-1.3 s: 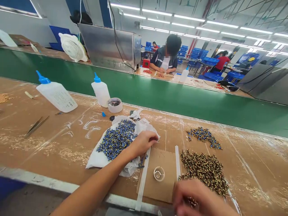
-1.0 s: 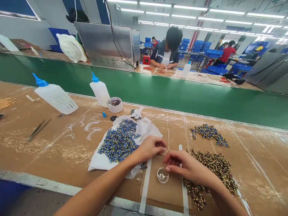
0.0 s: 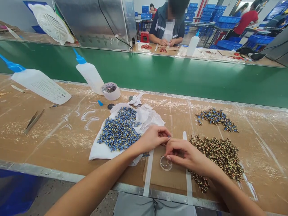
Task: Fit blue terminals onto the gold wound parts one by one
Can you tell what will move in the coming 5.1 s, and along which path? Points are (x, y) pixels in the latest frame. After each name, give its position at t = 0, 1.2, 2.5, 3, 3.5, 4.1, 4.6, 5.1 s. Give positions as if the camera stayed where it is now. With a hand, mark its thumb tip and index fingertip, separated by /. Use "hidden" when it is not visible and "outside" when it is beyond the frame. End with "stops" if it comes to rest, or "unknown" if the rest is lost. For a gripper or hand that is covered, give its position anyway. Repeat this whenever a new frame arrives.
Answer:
thin wooden glue pick: (167, 161) (176, 134) (174, 136) (166, 161) (163, 159) stops
small blue terminal: hidden (172, 139) (171, 140) (170, 139) (169, 138) (169, 138) (168, 134) (169, 134)
small gold wound part: hidden hidden hidden hidden hidden hidden (192, 126) (171, 132)
right hand: (168, 157)/(168, 160) (180, 133)/(180, 132) (177, 137)/(175, 137) (172, 157)/(170, 160) (198, 131)/(195, 131) (195, 131)/(195, 133) (193, 128)/(192, 128) (173, 133)/(172, 133)

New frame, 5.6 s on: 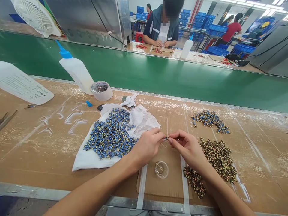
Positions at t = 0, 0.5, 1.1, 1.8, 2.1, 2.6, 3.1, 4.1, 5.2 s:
small blue terminal: (165, 139) (165, 143) (164, 140) (165, 139) (165, 140) (166, 141) (167, 138) (218, 114) hidden
small gold wound part: (168, 138) (167, 142) (166, 140) (166, 138) (167, 138) (167, 140) (168, 136) (219, 113) hidden
left hand: (164, 139)/(166, 141) (161, 142)/(162, 147) (161, 141)/(163, 145) (164, 140)/(164, 146) (165, 141)/(164, 146) (163, 142)/(164, 148) (165, 140)/(164, 147) (122, 120)/(122, 122) (156, 132)/(156, 137)
right hand: (169, 140)/(169, 141) (169, 144)/(171, 147) (166, 140)/(167, 141) (169, 137)/(168, 140) (168, 139)/(168, 141) (167, 141)/(169, 146) (171, 135)/(167, 141) (223, 112)/(214, 113) (185, 128)/(181, 131)

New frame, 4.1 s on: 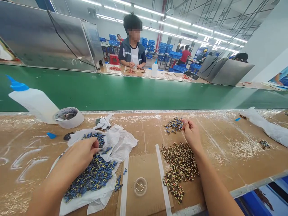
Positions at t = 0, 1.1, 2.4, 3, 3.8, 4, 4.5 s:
gold wound part with blue terminal: hidden hidden hidden hidden (166, 131) (149, 148) (146, 150)
left hand: (98, 147)/(97, 150) (134, 152)/(135, 157) (139, 153)/(136, 157) (119, 143)/(117, 145) (132, 145)/(133, 145) (143, 153)/(144, 146) (144, 155)/(145, 155)
right hand: (185, 120)/(181, 122) (158, 140)/(156, 144) (179, 132)/(175, 130) (171, 134)/(168, 134) (167, 134)/(167, 135) (155, 149)/(153, 149) (150, 153)/(149, 156)

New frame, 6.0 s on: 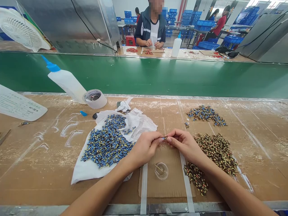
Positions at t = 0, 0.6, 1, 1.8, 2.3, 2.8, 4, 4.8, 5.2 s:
left hand: (163, 138)/(162, 147) (162, 141)/(163, 150) (163, 139)/(164, 148) (163, 140)/(161, 150) (161, 143)/(160, 153) (160, 141)/(163, 147) (158, 147)/(161, 151) (160, 143)/(159, 149) (159, 144)/(158, 150)
right hand: (167, 138)/(167, 141) (167, 140)/(169, 144) (168, 137)/(169, 143) (167, 140)/(169, 145) (166, 143)/(168, 149) (167, 139)/(168, 143) (167, 143)/(169, 148) (167, 140)/(167, 143) (166, 141)/(166, 144)

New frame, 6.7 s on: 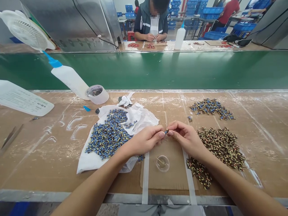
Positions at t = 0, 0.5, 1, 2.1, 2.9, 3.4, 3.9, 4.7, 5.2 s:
thin wooden glue pick: (161, 161) (161, 161) (161, 161) (161, 161) (161, 161) (161, 161) (161, 161) (171, 134) (170, 134)
gold wound part with blue terminal: (166, 132) (165, 130) (203, 107) hidden hidden hidden hidden hidden hidden
small blue terminal: hidden hidden hidden (154, 127) (163, 139) (160, 137) (161, 136) (166, 141) (166, 139)
left hand: (166, 134)/(162, 142) (162, 131)/(159, 138) (132, 121)/(132, 122) (154, 128)/(153, 132) (168, 141)/(168, 140) (162, 138)/(164, 136) (162, 137)/(163, 137) (168, 144)/(169, 143) (169, 144)/(168, 143)
right hand: (169, 132)/(169, 134) (170, 129)/(169, 130) (204, 106)/(203, 105) (173, 130)/(169, 127) (167, 135)/(162, 137) (163, 150)/(164, 152) (162, 159)/(162, 160) (176, 131)/(176, 132) (174, 132)/(173, 133)

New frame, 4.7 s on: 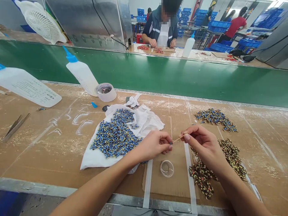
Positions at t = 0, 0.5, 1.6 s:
right hand: (185, 137)/(184, 137) (182, 138)/(181, 138) (183, 144)/(182, 146)

